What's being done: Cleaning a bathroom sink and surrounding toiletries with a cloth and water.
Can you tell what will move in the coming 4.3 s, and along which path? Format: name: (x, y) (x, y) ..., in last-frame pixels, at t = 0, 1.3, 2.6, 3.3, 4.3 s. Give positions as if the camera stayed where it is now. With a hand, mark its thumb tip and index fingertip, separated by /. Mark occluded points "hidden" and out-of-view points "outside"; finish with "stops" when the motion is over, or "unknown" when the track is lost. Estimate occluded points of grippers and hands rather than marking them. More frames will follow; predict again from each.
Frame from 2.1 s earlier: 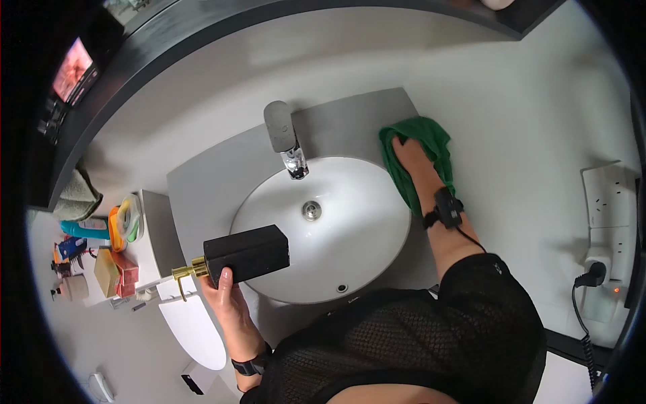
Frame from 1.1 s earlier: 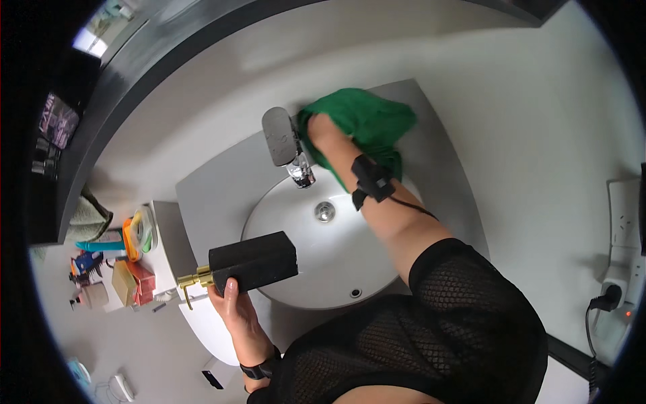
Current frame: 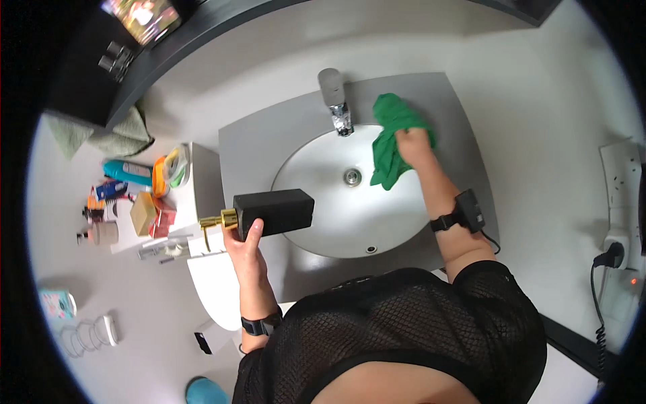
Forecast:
black soap dispenser with gold pump: (270, 213) (259, 217) (253, 219) (251, 221) (238, 238)
green cloth: (398, 139) (323, 90) (373, 92) (410, 156) (398, 91)
left hand: (257, 221)/(239, 208) (256, 225)/(238, 216) (253, 229)/(232, 219) (250, 230)/(230, 220) (243, 245)/(226, 233)
right hand: (395, 128)/(393, 126) (331, 55)/(327, 74) (364, 91)/(351, 78) (426, 127)/(408, 113) (345, 82)/(356, 71)

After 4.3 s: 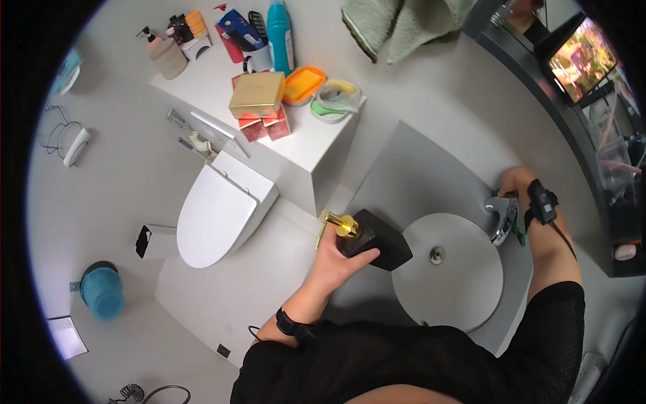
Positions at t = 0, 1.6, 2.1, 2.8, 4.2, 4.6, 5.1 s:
black soap dispenser with gold pump: (373, 239) (369, 235) (360, 240) (362, 245) (441, 244) (453, 239) (452, 237)
green cloth: (521, 234) (504, 188) (512, 189) (463, 194) (519, 297) (534, 284) (534, 284)
chrome faucet lever: (510, 214) (510, 214) (510, 214) (510, 214) (510, 214) (518, 203) (514, 197)
left hand: (378, 252)/(357, 219) (364, 246)/(345, 210) (352, 249)/(336, 213) (356, 255)/(338, 216) (439, 244)/(430, 216) (454, 238)/(443, 221) (454, 237)/(444, 227)
right hand: (501, 194)/(510, 193) (473, 183)/(491, 176) (473, 175)/(481, 175) (448, 173)/(471, 163) (518, 290)/(532, 280) (537, 217)/(514, 211) (474, 238)/(469, 231)

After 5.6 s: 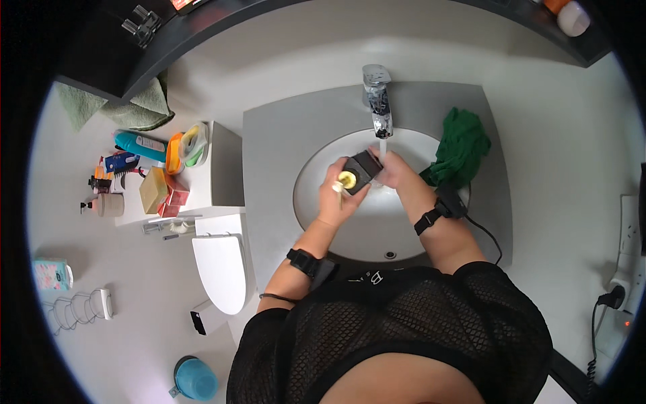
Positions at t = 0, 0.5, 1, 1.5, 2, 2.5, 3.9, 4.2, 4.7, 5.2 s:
black soap dispenser with gold pump: (359, 171) (372, 180) (368, 190) (364, 186) (373, 185) (357, 182) (359, 173) stops
left hand: (365, 184)/(343, 158) (362, 198)/(373, 181) (371, 200)/(367, 191) (364, 209)/(351, 182) (363, 209)/(359, 174) (349, 208)/(344, 171) (353, 195)/(347, 162) (349, 194)/(347, 159) stops
right hand: (370, 145)/(363, 151) (371, 150)/(364, 159) (371, 156)/(363, 156) (350, 149)/(354, 168) (368, 148)/(363, 161) (350, 148)/(349, 163) (380, 158)/(368, 159) (377, 155)/(369, 153) (378, 156)/(375, 155) (379, 156)/(375, 156)

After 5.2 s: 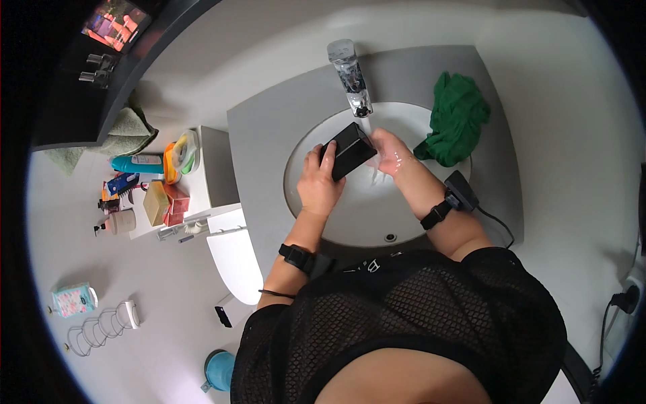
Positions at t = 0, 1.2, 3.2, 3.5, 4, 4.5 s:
black soap dispenser with gold pump: (347, 151) (354, 161) (436, 159) (435, 157) (448, 150) (454, 155)
left hand: (339, 177)/(333, 142) (337, 165)/(353, 146) (371, 178)/(362, 168) (330, 184)/(319, 162) (283, 162)/(260, 145) (270, 131)/(244, 122)
right hand: (370, 134)/(366, 134) (365, 145)/(362, 149) (431, 190)/(434, 151) (430, 188)/(436, 143) (439, 181)/(450, 134) (445, 186)/(459, 139)

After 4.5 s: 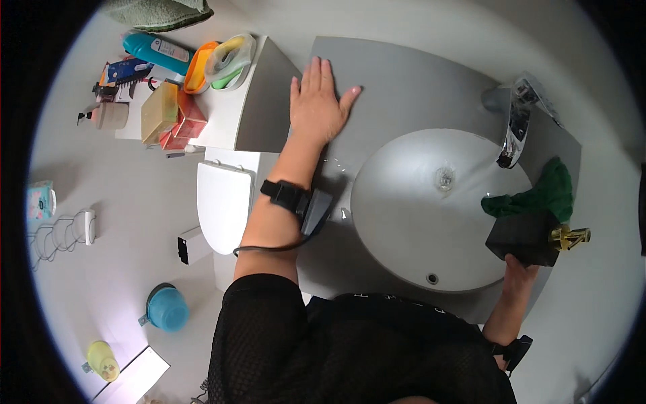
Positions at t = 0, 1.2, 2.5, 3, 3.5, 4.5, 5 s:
black soap dispenser with gold pump: (526, 237) (529, 240) (554, 284) (587, 162) (576, 134) (593, 150) (593, 150)
green cloth: (545, 194) (545, 194) (545, 194) (549, 191) (546, 189) (532, 212) (545, 285)
left hand: (360, 93)/(331, 62) (471, 192)/(467, 185) (492, 206)/(489, 194) (524, 216)/(546, 212) (508, 213)/(534, 205) (340, 171)/(331, 170) (420, 120)/(412, 104)
right hand: (505, 260)/(536, 225) (505, 259)/(534, 231) (526, 274)/(544, 262) (570, 163)/(583, 161) (565, 142)/(570, 153) (527, 220)/(549, 202) (542, 289)/(566, 270)

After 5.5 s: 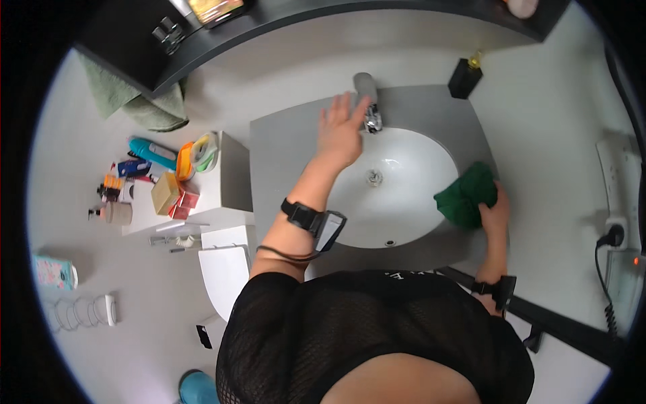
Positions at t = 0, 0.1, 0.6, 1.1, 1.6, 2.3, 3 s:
green cloth: (467, 196) (467, 195) (409, 211) stops
black door handle with yellow bumper: (520, 355) (520, 355) (520, 355) (520, 355) (520, 355) (520, 355) (515, 338)
left hand: (354, 132)/(359, 100) (350, 147)/(346, 115) (328, 214)/(326, 192) (330, 214)/(336, 197) (344, 212)/(352, 194) (344, 199)/(343, 172) (352, 204)/(351, 176)
right hand: (484, 204)/(494, 181) (479, 201)/(492, 180) (439, 219)/(454, 203) (417, 314)/(421, 310) (424, 330)/(429, 326) (505, 360)/(513, 366) (507, 343)/(506, 348)

